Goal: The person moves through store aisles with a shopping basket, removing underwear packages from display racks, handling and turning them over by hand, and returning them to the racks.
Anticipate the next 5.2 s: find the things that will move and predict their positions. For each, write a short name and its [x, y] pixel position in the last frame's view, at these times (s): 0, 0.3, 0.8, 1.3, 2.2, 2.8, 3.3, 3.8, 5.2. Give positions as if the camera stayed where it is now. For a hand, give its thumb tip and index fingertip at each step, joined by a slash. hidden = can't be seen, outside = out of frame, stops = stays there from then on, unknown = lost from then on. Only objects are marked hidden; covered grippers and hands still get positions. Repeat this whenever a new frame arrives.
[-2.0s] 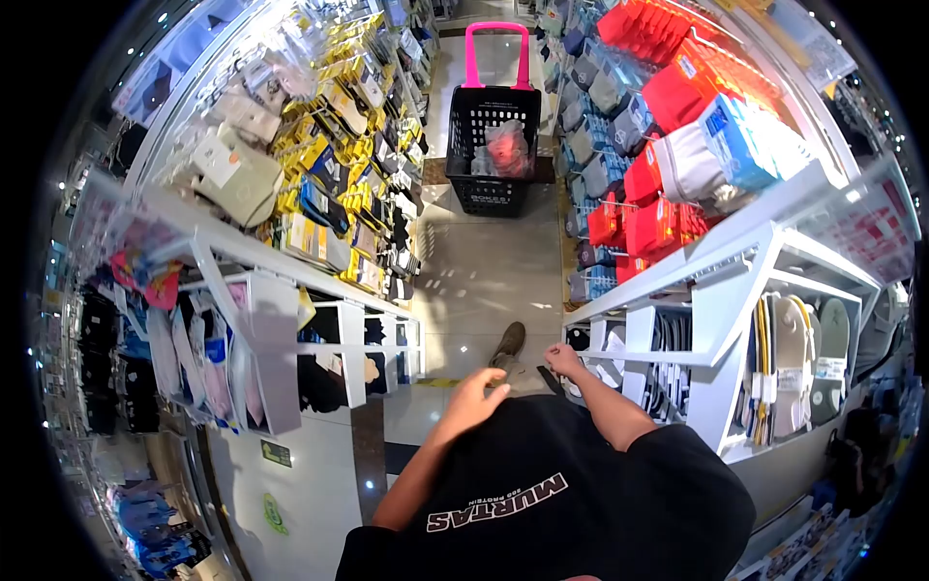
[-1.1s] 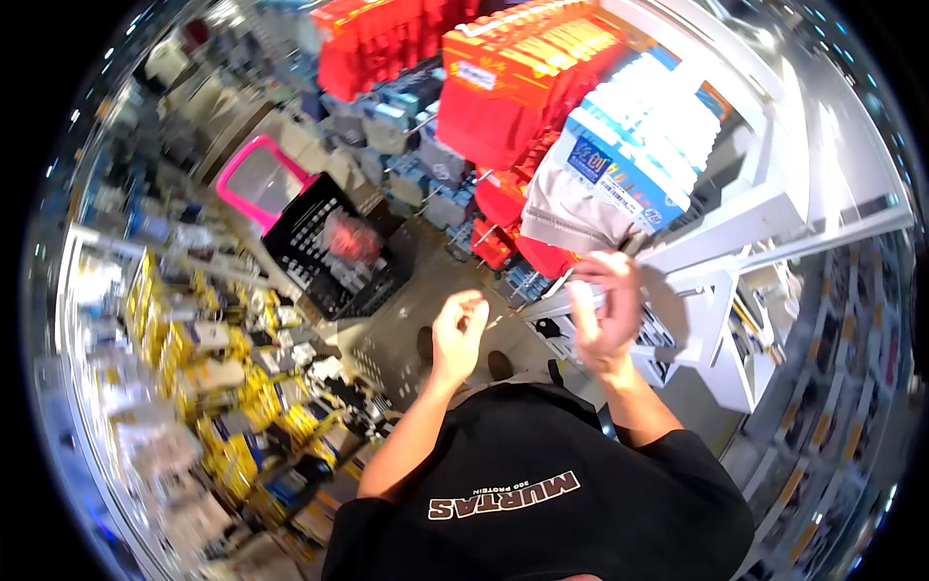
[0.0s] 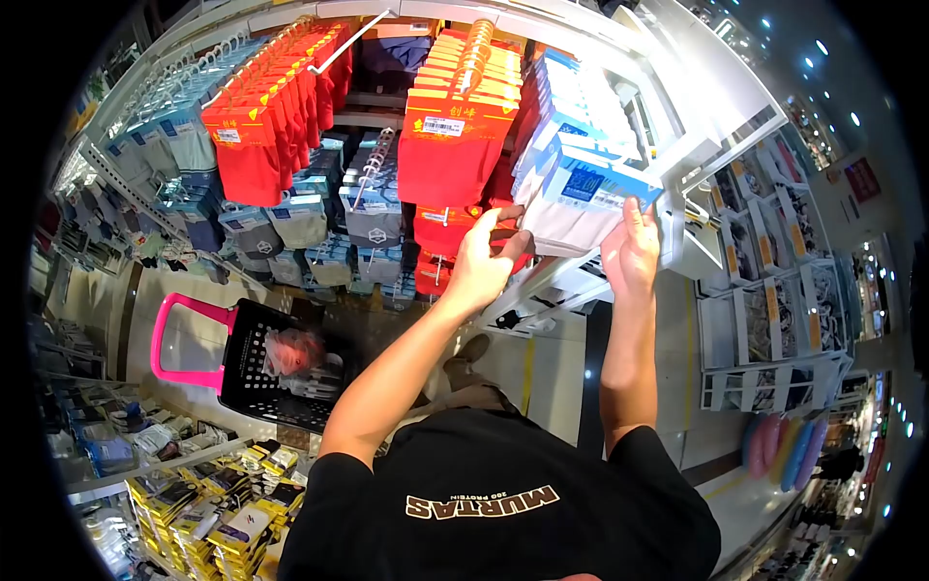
white underwear pack with blue header: [584, 200] [528, 244] [414, 314] [426, 318] [410, 329] [418, 332] [453, 319] [571, 190] [560, 187]
left hand: [529, 236]/[521, 216] [492, 289]/[472, 239] [388, 318]/[397, 316] [403, 319]/[412, 321] [405, 346]/[407, 340] [393, 352]/[398, 353] [427, 345]/[428, 347] [444, 349]/[447, 349] [424, 361]/[427, 362]
right hand: [629, 198]/[631, 175] [576, 217]/[569, 200] [431, 326]/[427, 315] [448, 321]/[442, 327] [427, 343]/[423, 347] [438, 334]/[435, 342] [476, 318]/[470, 311] [611, 195]/[613, 190] [525, 245]/[530, 235]

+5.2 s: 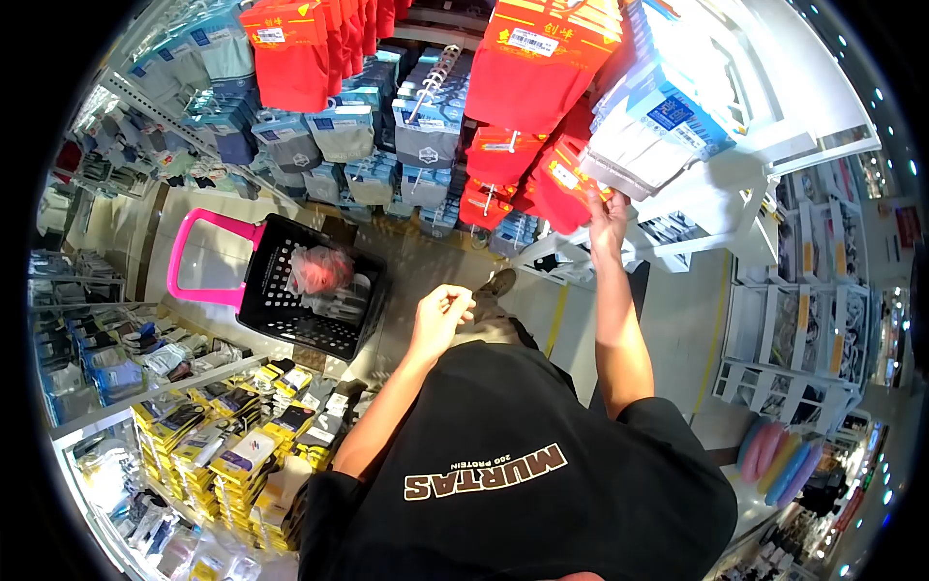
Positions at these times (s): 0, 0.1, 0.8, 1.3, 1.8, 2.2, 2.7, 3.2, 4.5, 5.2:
red underwear pack with orange header: [568, 192] [578, 200] [492, 288] [478, 273] [466, 290] [469, 287] [448, 283] [466, 302] [479, 311] [591, 222]
left hand: [467, 296]/[469, 298] [470, 294]/[473, 295] [480, 291]/[485, 292] [481, 293]/[482, 278] [454, 280]/[456, 286] [433, 270]/[448, 292] [439, 273]/[463, 267] [451, 274]/[462, 267] [459, 263]/[502, 269] [444, 303]/[443, 303]
right hand: [592, 189]/[598, 180] [607, 199]/[610, 192] [524, 261]/[517, 251] [493, 283]/[491, 279] [478, 288]/[471, 285] [485, 284]/[480, 286] [521, 285]/[471, 273] [487, 268]/[472, 268] [478, 313]/[493, 270] [612, 211]/[623, 205]

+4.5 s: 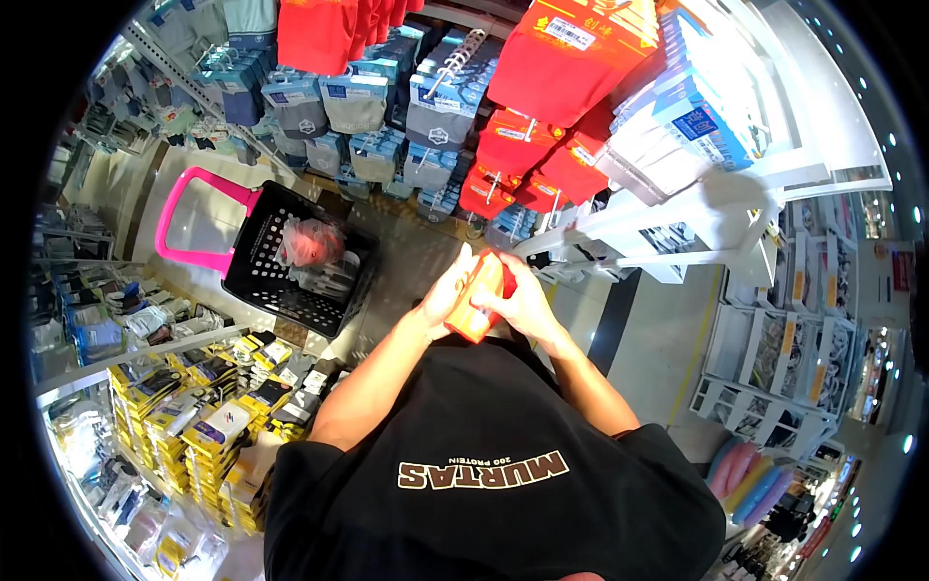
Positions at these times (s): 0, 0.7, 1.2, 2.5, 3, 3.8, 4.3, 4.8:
red underwear pack with orange header: [476, 298] [599, 221] [573, 165] stops
red underwear pack with orange header: [512, 144] [512, 144] [512, 144] [522, 150] [533, 154] [500, 185] [460, 210] [461, 187]
left hand: [462, 247]/[504, 258] [437, 287]/[436, 287] [375, 343]/[374, 349] [500, 146]/[490, 126] [520, 142]/[521, 131] [482, 163]/[486, 165] [444, 195]/[461, 198] [447, 183]/[458, 187]
right hand: [475, 300]/[494, 258] [620, 213]/[631, 209] [577, 200]/[581, 202] [507, 270]/[510, 270] [530, 309]/[530, 311] [533, 169]/[545, 152] [496, 206]/[510, 187] [444, 217]/[468, 185]

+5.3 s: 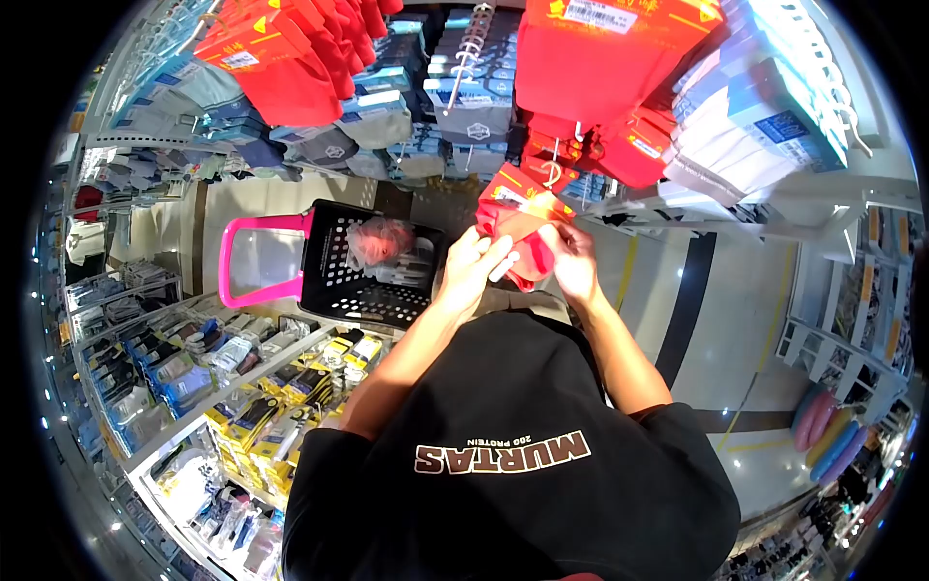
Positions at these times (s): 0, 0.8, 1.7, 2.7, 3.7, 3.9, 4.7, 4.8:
red underwear pack with orange header: [520, 227] [526, 223] [582, 206] [585, 152] [569, 137] stops
red underwear pack with orange header: [595, 57] [595, 57] [595, 57] [621, 70] [551, 234] [533, 228] [539, 239] [538, 237]
left hand: [507, 239]/[508, 224] [511, 235]/[514, 241] [509, 243]/[516, 244] [598, 21]/[594, 4] [515, 237]/[532, 239] [513, 219]/[528, 222] [522, 245]/[524, 249] [530, 246]/[529, 250]
right hand: [541, 227]/[533, 229] [521, 261]/[531, 229] [618, 200]/[601, 195] [583, 169]/[595, 150] [591, 223]/[582, 210] [528, 272]/[533, 234] [559, 235]/[554, 236] [542, 252]/[551, 235]

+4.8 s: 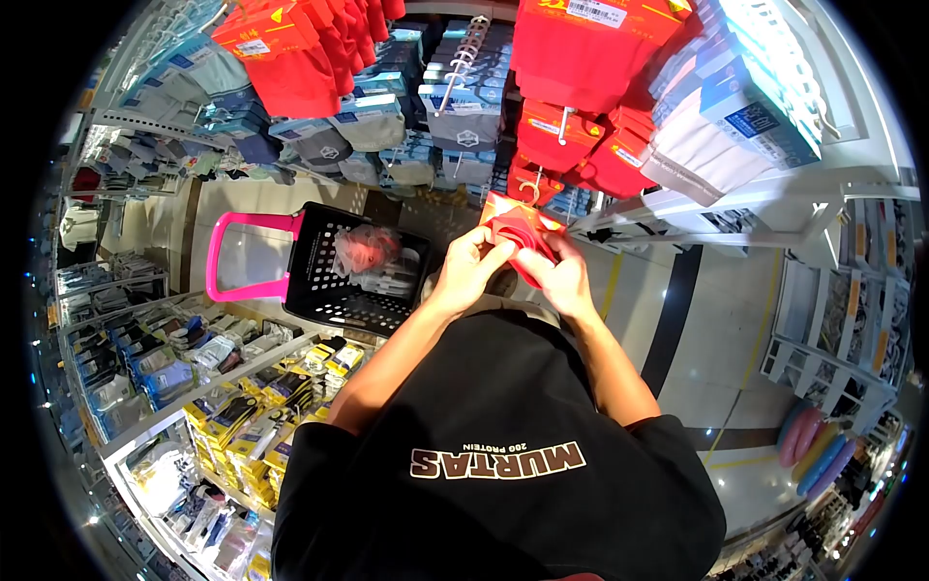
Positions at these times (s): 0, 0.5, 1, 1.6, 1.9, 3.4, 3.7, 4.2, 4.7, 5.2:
red underwear pack with orange header: [520, 238] [523, 236] [530, 220] [577, 50] stops
dark gray underwear pack with blue header: [464, 125] [464, 125] [464, 125] [464, 125] [464, 125] [506, 238] [498, 227] [496, 239] [499, 238] [506, 233]
left hand: [511, 243]/[510, 248] [491, 248]/[486, 252] [493, 237]/[491, 230] [470, 210]/[472, 213] [431, 131]/[408, 106] [476, 240]/[490, 237] [475, 228]/[486, 229] [492, 251]/[497, 246] [491, 252]/[491, 250] [490, 252]/[484, 257]
right hand: [523, 250]/[533, 236] [534, 241]/[538, 231] [558, 225]/[557, 206] [631, 37]/[629, 23] [583, 98]/[600, 64] [531, 224]/[528, 208] [495, 272]/[502, 232] [517, 247]/[508, 247] [516, 245]/[513, 244] [526, 239]/[521, 241]

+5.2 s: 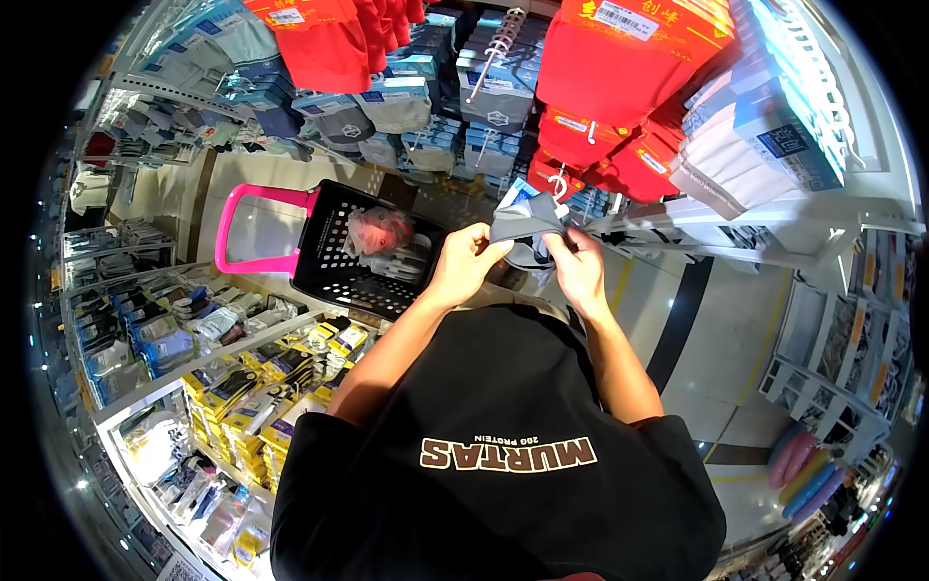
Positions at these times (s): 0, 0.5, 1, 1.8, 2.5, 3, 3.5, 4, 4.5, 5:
black shopping basket with pink handle: [357, 248] [357, 248] [357, 248] [357, 248] [357, 248] [317, 232] [293, 223] [237, 218] stops
dark gray underwear pack with blue header: [527, 227] [521, 226] [520, 219] [483, 126] [477, 110] stops
pale gray-green underwear pack with blue header: [396, 106] [396, 106] [396, 106] [396, 106] [396, 106] [389, 110] [376, 145] [366, 182] [325, 197] [340, 208]
left hand: [510, 244]/[503, 249] [517, 235]/[522, 235] [491, 226]/[499, 235] [445, 272]/[445, 284] [258, 202]/[242, 195] [204, 204]/[200, 196] [199, 193]/[196, 185] [304, 192]/[314, 178] [287, 187]/[296, 191] [297, 206]/[310, 197]
right hand: [548, 234]/[542, 236] [522, 255]/[532, 248] [538, 233]/[544, 217] [497, 118]/[488, 115] [424, 161]/[443, 123] [388, 109]/[403, 89] [361, 136]/[371, 125] [365, 160]/[379, 136] [297, 229]/[314, 203] [333, 197]/[333, 203]

